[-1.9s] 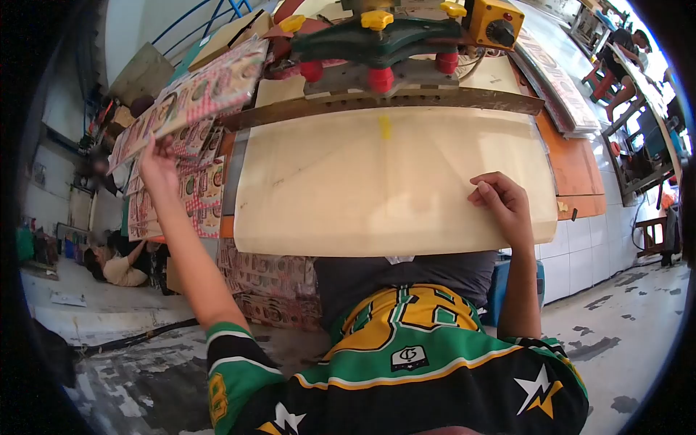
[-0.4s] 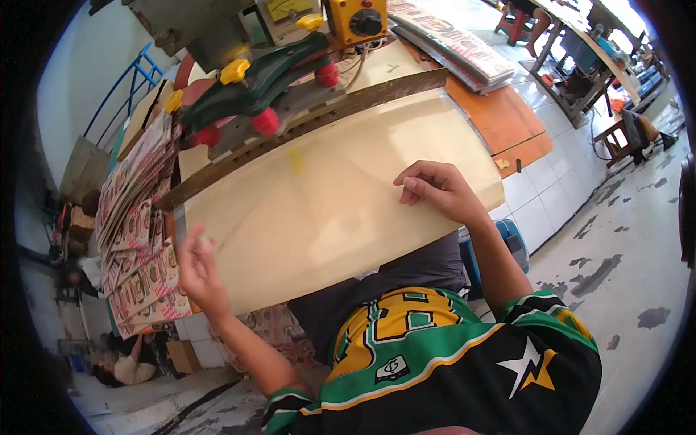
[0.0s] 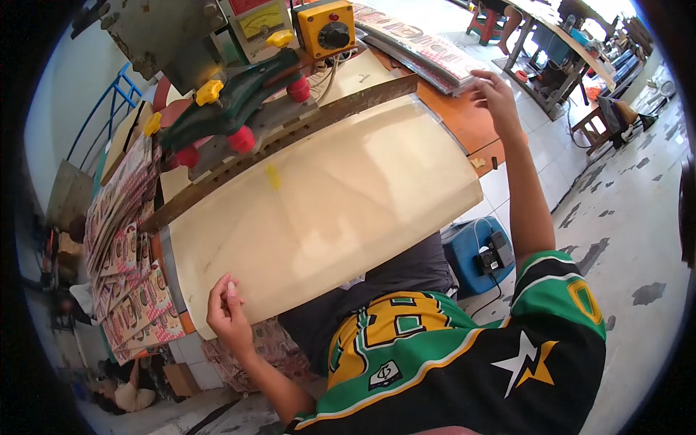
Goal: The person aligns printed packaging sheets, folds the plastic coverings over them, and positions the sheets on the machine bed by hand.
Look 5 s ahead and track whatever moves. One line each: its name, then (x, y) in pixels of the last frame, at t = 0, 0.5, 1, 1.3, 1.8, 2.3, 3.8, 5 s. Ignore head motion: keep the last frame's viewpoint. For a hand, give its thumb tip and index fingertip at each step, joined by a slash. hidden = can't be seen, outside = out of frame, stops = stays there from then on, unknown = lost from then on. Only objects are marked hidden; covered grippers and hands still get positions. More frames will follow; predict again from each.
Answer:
long printed packaging sheet in plastic: (419, 41) (419, 41) (420, 37) (419, 30) (422, 13) (527, 39) (320, 235) (309, 200)
left hand: (230, 288)/(229, 276) (231, 283)/(231, 275) (230, 283)/(230, 275) (230, 282)/(230, 274) (231, 283)/(231, 274) (230, 282)/(232, 274) (166, 296)/(178, 290) (188, 272)/(184, 263)
right hand: (479, 79)/(472, 74) (485, 62)/(487, 63) (479, 51)/(486, 56) (479, 42)/(480, 46) (500, 29)/(495, 21) (589, 132)/(583, 116) (422, 126)/(407, 137) (430, 137)/(426, 134)

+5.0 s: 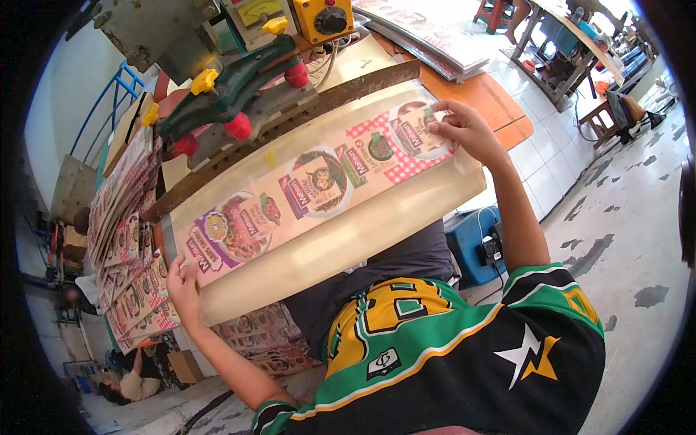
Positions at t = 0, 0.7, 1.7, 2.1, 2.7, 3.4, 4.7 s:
long printed packaging sheet in plastic: (310, 187) (296, 161) (279, 173) (279, 174) (290, 168) stops
left hand: (189, 260)/(186, 251) (184, 226)/(185, 219) (184, 227)/(185, 221) (184, 229)/(185, 221) (185, 227)/(185, 220) (185, 226)/(184, 220) (191, 250)/(192, 243)
right hand: (433, 124)/(429, 120) (397, 104)/(398, 99) (396, 105)/(399, 98) (396, 104)/(400, 99) (398, 105)/(400, 100) (399, 105)/(399, 99) (414, 120)/(409, 112)

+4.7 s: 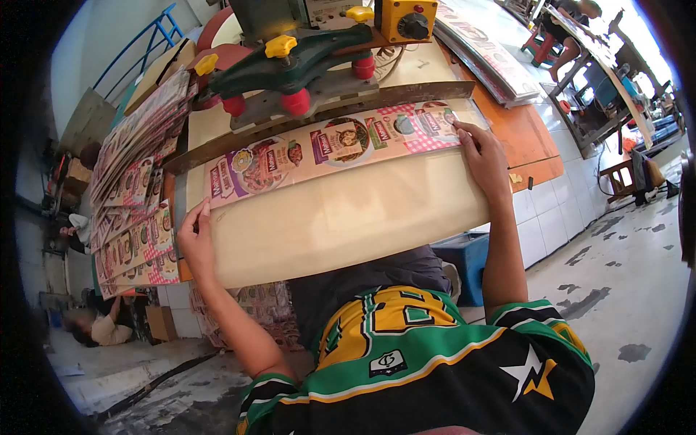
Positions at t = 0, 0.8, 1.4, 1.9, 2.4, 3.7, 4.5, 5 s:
left hand: (205, 208)/(206, 201) (205, 206)/(205, 200) (205, 207)/(205, 200) (205, 206)/(206, 201) (205, 206)/(205, 200) (205, 206)/(205, 200) (204, 205)/(205, 201) (205, 209)/(195, 192)

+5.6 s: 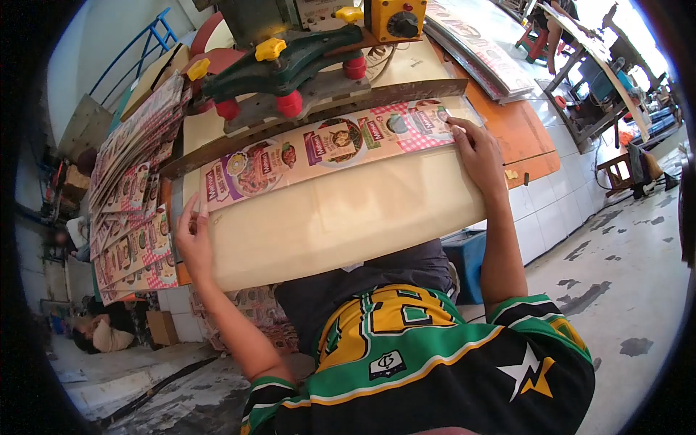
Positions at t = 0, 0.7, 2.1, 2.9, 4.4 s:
long printed packaging sheet in plastic: (322, 148) (322, 149) (322, 147) (323, 150) (338, 266)
left hand: (202, 210)/(194, 195) (204, 187)/(201, 174) (200, 188)/(194, 183) (198, 193)/(197, 188) (342, 193)/(333, 167)
right hand: (458, 129)/(454, 120) (446, 114)/(443, 107) (451, 113)/(450, 106) (450, 112)/(452, 109) (409, 202)/(400, 191)

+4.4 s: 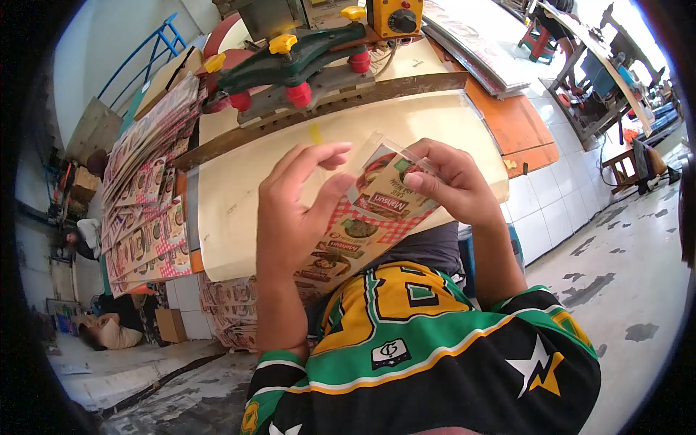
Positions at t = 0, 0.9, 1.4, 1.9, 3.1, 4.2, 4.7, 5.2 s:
long printed packaging sheet in plastic: (346, 237) (347, 242) (400, 201) (495, 127) (258, 229) (146, 132) (151, 124) (148, 123)
left hand: (349, 167)/(341, 147) (319, 145)/(319, 146) (136, 259)/(137, 263) (114, 328)/(116, 332) (262, 271)/(251, 255) (160, 119)/(151, 114) (161, 124)/(161, 115) (166, 119)/(148, 104)
right hand: (408, 178)/(401, 170) (390, 193)/(382, 179) (541, 116)/(527, 96) (598, 122)/(591, 109) (403, 169)/(385, 153) (411, 165)/(404, 168) stops

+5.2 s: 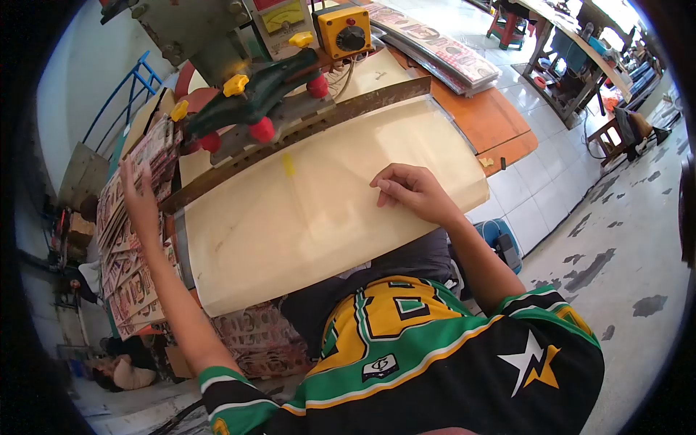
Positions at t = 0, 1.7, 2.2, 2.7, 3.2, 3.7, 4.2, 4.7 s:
long printed packaging sheet in plastic: (437, 43) (437, 43) (434, 41) (433, 38) (429, 23) (505, 23) (385, 161) (335, 216)
right hand: (384, 184)/(377, 188) (491, 65)/(497, 65) (489, 63)/(495, 65) (493, 46)/(497, 48) (493, 38)/(491, 33) (584, 110)/(581, 94) (551, 137)/(539, 122) (468, 129)/(455, 132)

